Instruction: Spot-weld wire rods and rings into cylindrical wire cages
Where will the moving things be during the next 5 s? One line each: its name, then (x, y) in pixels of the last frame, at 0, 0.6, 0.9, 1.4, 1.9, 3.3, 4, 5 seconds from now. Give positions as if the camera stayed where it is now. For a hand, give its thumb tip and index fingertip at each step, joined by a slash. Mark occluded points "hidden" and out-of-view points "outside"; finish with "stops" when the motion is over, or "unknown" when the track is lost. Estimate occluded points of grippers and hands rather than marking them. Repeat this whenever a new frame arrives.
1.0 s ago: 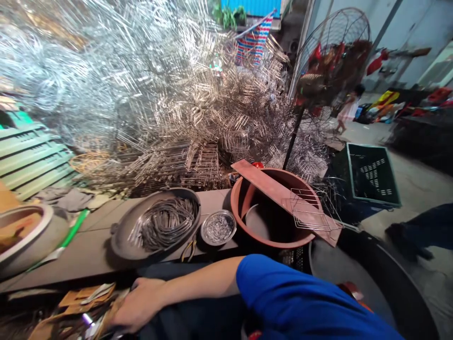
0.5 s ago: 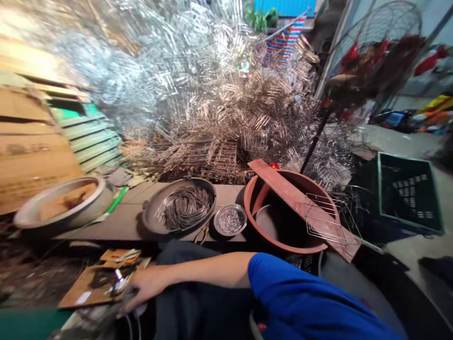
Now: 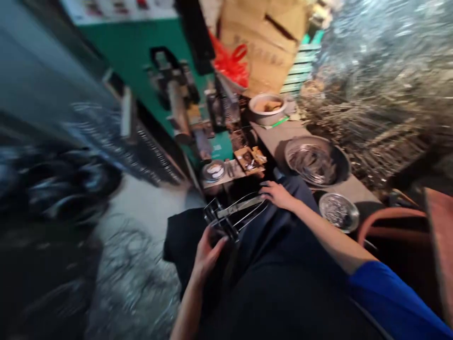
cylindrical wire cage: (230, 216) (204, 215) (198, 195) (202, 179) (203, 172) (201, 170) (196, 164) (244, 218)
left hand: (226, 234)/(219, 222) (195, 226)/(188, 213) (193, 205)/(183, 196) (195, 185)/(185, 180) (194, 176)/(183, 172) (190, 171)/(189, 170) (185, 164)/(185, 165) (226, 241)/(230, 241)
right hand: (261, 196)/(259, 193) (228, 189)/(240, 190) (219, 174)/(237, 174) (219, 160)/(234, 163) (220, 155)/(233, 158) (216, 155)/(228, 162) (210, 149)/(222, 155) (249, 174)/(252, 179)

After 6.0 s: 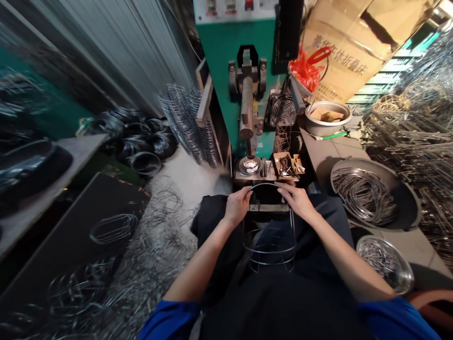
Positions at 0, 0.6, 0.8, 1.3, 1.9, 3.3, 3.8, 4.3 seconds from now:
cylindrical wire cage: (270, 234) (269, 224) (265, 215) (262, 209) (262, 207) (268, 196) (264, 191) (261, 187)
left hand: (251, 193)/(253, 188) (247, 180)/(252, 177) (242, 172)/(247, 169) (237, 166)/(242, 164) (237, 165)/(241, 164) (252, 214)/(255, 208) unknown
right hand: (280, 190)/(275, 184) (275, 178)/(271, 174) (270, 169)/(267, 167) (265, 162)/(260, 160) (264, 160)/(260, 160) (298, 191)/(298, 182) (371, 259)/(376, 263) (371, 216)/(369, 216)

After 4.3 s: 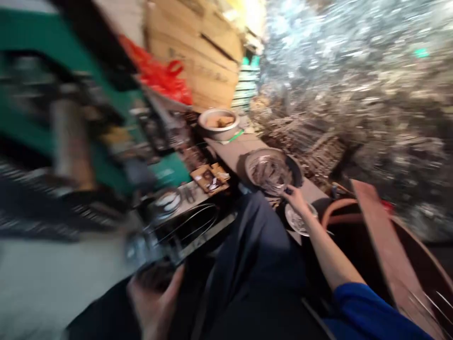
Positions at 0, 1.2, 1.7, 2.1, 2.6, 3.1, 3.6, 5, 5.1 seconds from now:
cylindrical wire cage: (166, 241) (107, 248) (100, 247) (94, 246) (164, 266) (148, 264) (162, 256) (158, 246) (158, 245)
left hand: (184, 266)/(162, 265) (136, 271)/(100, 277) (131, 269)/(94, 274) (116, 263)/(80, 265) (111, 306)/(119, 283) (167, 291)/(144, 282) (171, 280)/(144, 280) unknown
right hand: (279, 194)/(278, 193) (138, 222)/(128, 227) (129, 220)/(125, 222) (129, 208)/(136, 207) (189, 211)/(190, 207) (174, 259)/(177, 253) (287, 212)/(288, 211) (285, 204)/(285, 203) (269, 197)/(267, 193)

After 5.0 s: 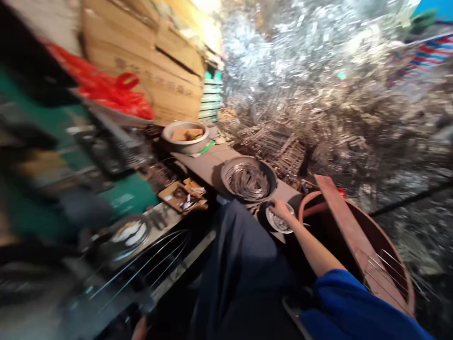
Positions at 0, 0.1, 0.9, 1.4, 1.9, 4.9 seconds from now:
cylindrical wire cage: (125, 291) (125, 290) (66, 321) (26, 323) (19, 323) hidden
right hand: (266, 207)/(266, 206) (250, 203)/(247, 200) (117, 274)/(101, 285) (83, 271)/(69, 279) (77, 270)/(69, 275) (202, 190)/(204, 189)

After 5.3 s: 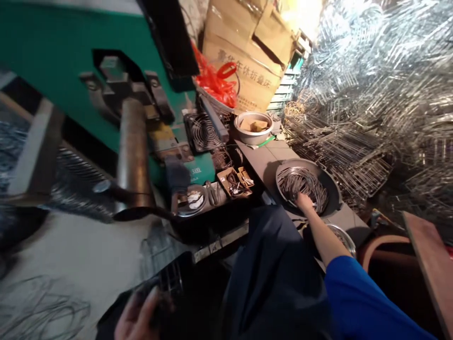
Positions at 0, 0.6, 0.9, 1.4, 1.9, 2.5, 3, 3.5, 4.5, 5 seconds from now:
cylindrical wire cage: hidden (178, 275) (158, 279) (150, 282) (163, 265) (167, 248) (167, 236) (167, 233) (174, 227) (173, 223)
U-shaped wire rod: hidden (306, 189) (293, 186) (208, 236) (200, 241) (191, 229) (191, 222) (191, 219) (194, 214) hidden
right hand: (295, 200)/(297, 198) (305, 181)/(304, 184) (299, 170)/(294, 172) (226, 217)/(238, 223) (212, 226)/(235, 225) (206, 215)/(228, 213) (207, 204)/(227, 206) (208, 200)/(228, 201) (206, 196)/(224, 200) (289, 190)/(289, 188)

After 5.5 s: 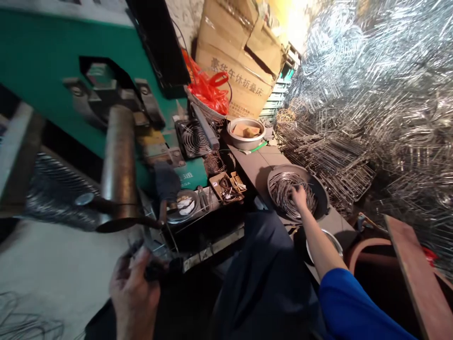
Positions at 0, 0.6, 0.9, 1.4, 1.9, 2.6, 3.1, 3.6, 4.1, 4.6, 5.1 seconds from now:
cylindrical wire cage: (161, 241) (153, 270) (150, 275) (156, 271) (156, 269) (150, 257) (146, 256) (156, 250) (158, 254) (195, 323) (170, 283)
U-shaped wire rod: hidden (210, 224) (191, 242) (192, 239) (192, 238) (190, 232) (190, 227) (184, 228) (187, 233) hidden hidden
left hand: (153, 249)/(144, 246) (142, 294)/(140, 277) (137, 298)/(138, 281) (143, 293)/(143, 277) (141, 291)/(144, 275) (138, 281)/(140, 266) (135, 272)/(139, 259) (135, 266)/(141, 253) (135, 277)/(141, 265) outside/(150, 319) (147, 312)/(152, 283)

